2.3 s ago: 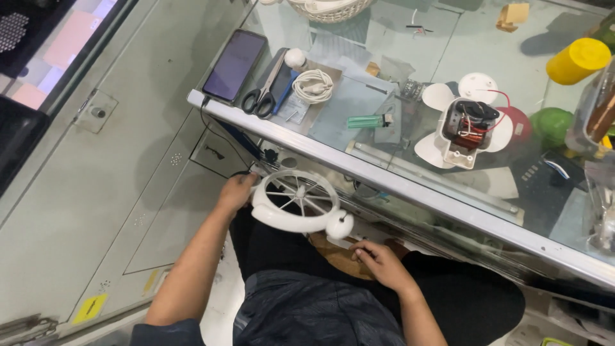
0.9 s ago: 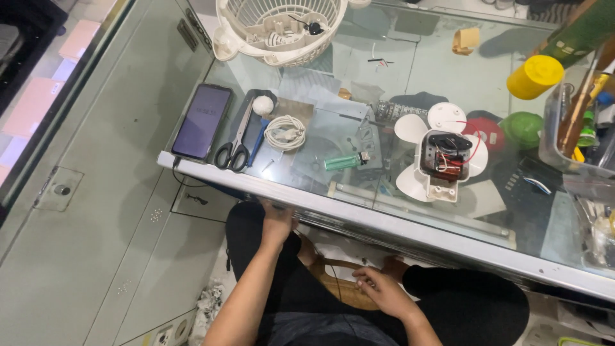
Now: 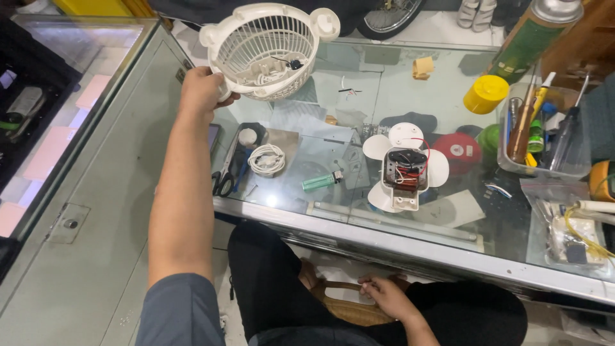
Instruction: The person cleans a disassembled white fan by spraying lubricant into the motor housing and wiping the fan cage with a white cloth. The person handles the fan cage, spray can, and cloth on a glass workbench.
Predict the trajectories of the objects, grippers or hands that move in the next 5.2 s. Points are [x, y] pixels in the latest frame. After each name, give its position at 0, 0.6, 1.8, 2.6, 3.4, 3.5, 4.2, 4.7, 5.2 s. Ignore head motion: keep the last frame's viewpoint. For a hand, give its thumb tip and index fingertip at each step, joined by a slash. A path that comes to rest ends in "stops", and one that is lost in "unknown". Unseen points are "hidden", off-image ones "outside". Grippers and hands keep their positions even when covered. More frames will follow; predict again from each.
white plastic fan cage housing: [266, 52] [402, 36] [412, 61] [407, 66] [411, 71] [412, 71] [415, 71] [418, 71] [420, 79]
fan motor with white blades: [405, 169] [405, 169] [405, 169] [405, 169] [405, 169] [414, 164] [294, 99] [287, 90] [283, 88]
left hand: [217, 80]/[230, 75] [335, 73]/[316, 48] [340, 86]/[337, 90] [333, 82]/[333, 61] [435, 183]/[406, 121] [431, 178]/[397, 150] [288, 87]/[272, 110] [294, 80]/[272, 81] [298, 67]/[283, 40]
right hand: [365, 283]/[358, 283] [468, 70]/[456, 46] [490, 70]/[478, 54] [487, 88]/[482, 78] [503, 89]/[498, 88] [502, 90]/[503, 84] [495, 80]/[503, 82] [498, 83]/[511, 91] [504, 98]/[503, 94]

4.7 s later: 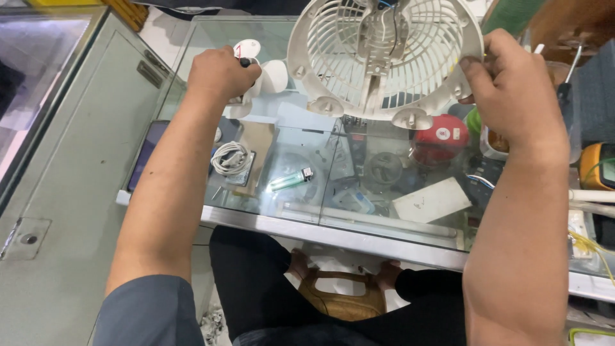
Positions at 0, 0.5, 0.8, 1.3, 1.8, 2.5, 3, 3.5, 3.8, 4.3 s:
white plastic fan cage housing: [384, 50] [388, 60] [364, 76] [363, 71] [365, 70] [362, 77] stops
green and orange spray can: [511, 15] [511, 15] [511, 15] [511, 15] [511, 15] [511, 15] [511, 15] [513, 9] outside hidden
white cloth: hidden hidden hidden hidden hidden [364, 183] [305, 191] [329, 190] [304, 203] [307, 188]
left hand: [252, 68]/[229, 70] [244, 54]/[223, 23] [284, 65]/[291, 34] [270, 80]/[277, 45] [274, 81]/[282, 45] [355, 250]/[388, 156] [303, 203]/[315, 197] [309, 214]/[340, 186] [317, 221]/[334, 180] [251, 164]/[258, 157]
right hand: [468, 61]/[483, 71] [475, 79]/[475, 75] [461, 92]/[460, 87] outside outside [416, 217]/[395, 207] [469, 159]/[459, 141] outside [503, 1]/outside unknown

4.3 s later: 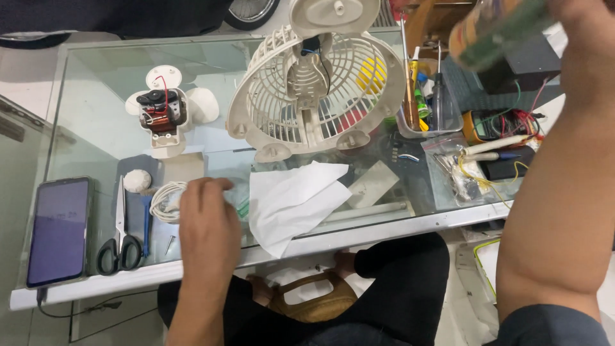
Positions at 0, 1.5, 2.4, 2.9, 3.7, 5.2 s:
white plastic fan cage housing: [315, 88] [319, 75] [328, 66] [325, 68] [325, 69] [346, 64]
green and orange spray can: hidden [284, 270] [294, 128] [290, 125] [291, 128] [338, 171]
left hand: [220, 198]/[227, 188] [243, 241]/[258, 182] [306, 130]/[322, 95] [308, 130]/[310, 85] [307, 139]/[315, 92] [351, 190]/[373, 145]

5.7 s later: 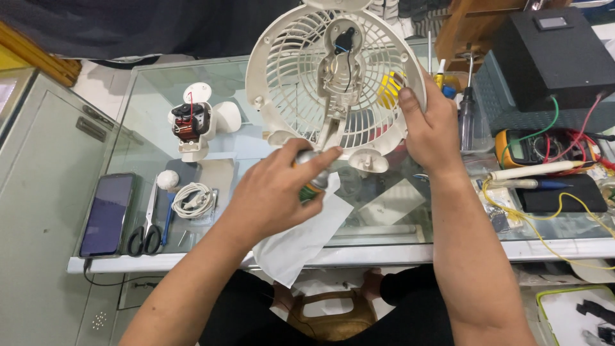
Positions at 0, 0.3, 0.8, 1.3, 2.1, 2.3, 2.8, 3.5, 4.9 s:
white plastic fan cage housing: [336, 81] [340, 80] [357, 67] [374, 61] [425, 60] [431, 60] [382, 66] [381, 81] [371, 90]
green and orange spray can: [310, 175] [264, 168] [237, 145] [255, 126] stops
white cloth: [303, 235] [303, 235] [303, 235] [303, 235] [303, 235] [284, 212] [327, 200] [371, 109] [371, 134]
left hand: [320, 195]/[339, 151] [270, 187]/[285, 143] [262, 135]/[191, 87] [277, 116]/[231, 86] [398, 246]/[395, 246] [351, 212]/[354, 196] [308, 209]/[321, 202] [341, 129]/[347, 132] [345, 139]/[355, 138]
right hand: [405, 88]/[405, 62] [412, 88]/[412, 63] [428, 76]/[424, 64] [444, 73]/[444, 52] [504, 69]/[535, 35] [514, 67]/[541, 33] [468, 72]/[466, 44] [457, 80]/[447, 68] [440, 90]/[437, 73]

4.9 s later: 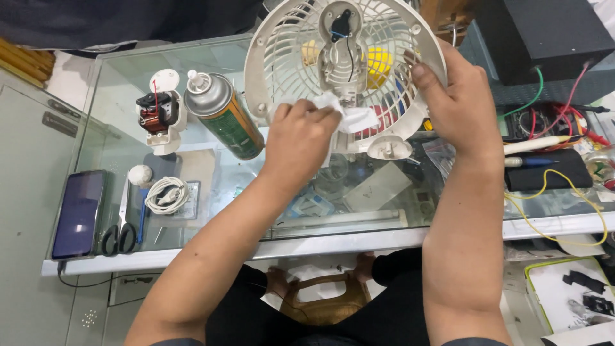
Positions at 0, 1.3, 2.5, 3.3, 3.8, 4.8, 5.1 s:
white plastic fan cage housing: [344, 69] [342, 75] [340, 81] [328, 91] stops
white cloth: [346, 117] [358, 137] [330, 165] [324, 136] [336, 129] [324, 129] [322, 179]
left hand: [321, 124]/[332, 122] [329, 154]/[347, 138] [331, 142]/[332, 146] [320, 165]/[336, 142] [324, 162]/[333, 158] [323, 164]/[333, 133] [338, 165]/[327, 163]
right hand: [417, 66]/[414, 47] [414, 76]/[411, 42] [414, 79]/[413, 49] [407, 88]/[401, 62] [407, 88]/[402, 54] [407, 91]/[398, 48] [407, 94]/[399, 60]

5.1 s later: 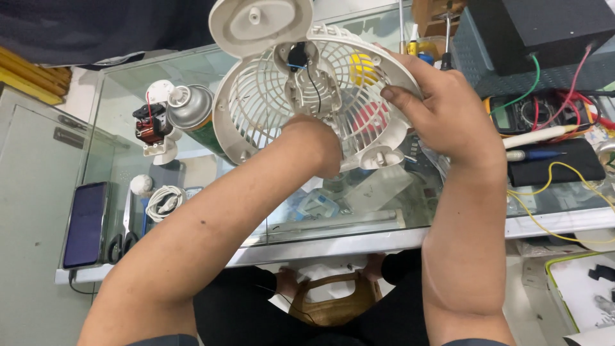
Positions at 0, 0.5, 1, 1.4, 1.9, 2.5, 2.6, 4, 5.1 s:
white plastic fan cage housing: [315, 91] [324, 94] [328, 99] [327, 96] [327, 95] [320, 103] [320, 103] [326, 105] [320, 104]
white cloth: [313, 182] [317, 181] [321, 181] [325, 159] [326, 140] [320, 155] [319, 159] [287, 184] [335, 168]
left hand: [329, 167]/[320, 165] [321, 161]/[317, 171] [312, 161]/[312, 175] [313, 186]/[329, 176] [313, 170]/[322, 165] [312, 176]/[312, 186] [318, 194]/[325, 182] [277, 214]/[314, 175] [329, 194]/[361, 171]
right hand: [391, 92]/[382, 57] [395, 92]/[405, 66] [399, 84]/[382, 45] [404, 84]/[381, 42] [404, 84]/[381, 43] [401, 94]/[375, 47] [400, 89]/[376, 46] [401, 93]/[378, 50] [405, 104]/[376, 48]

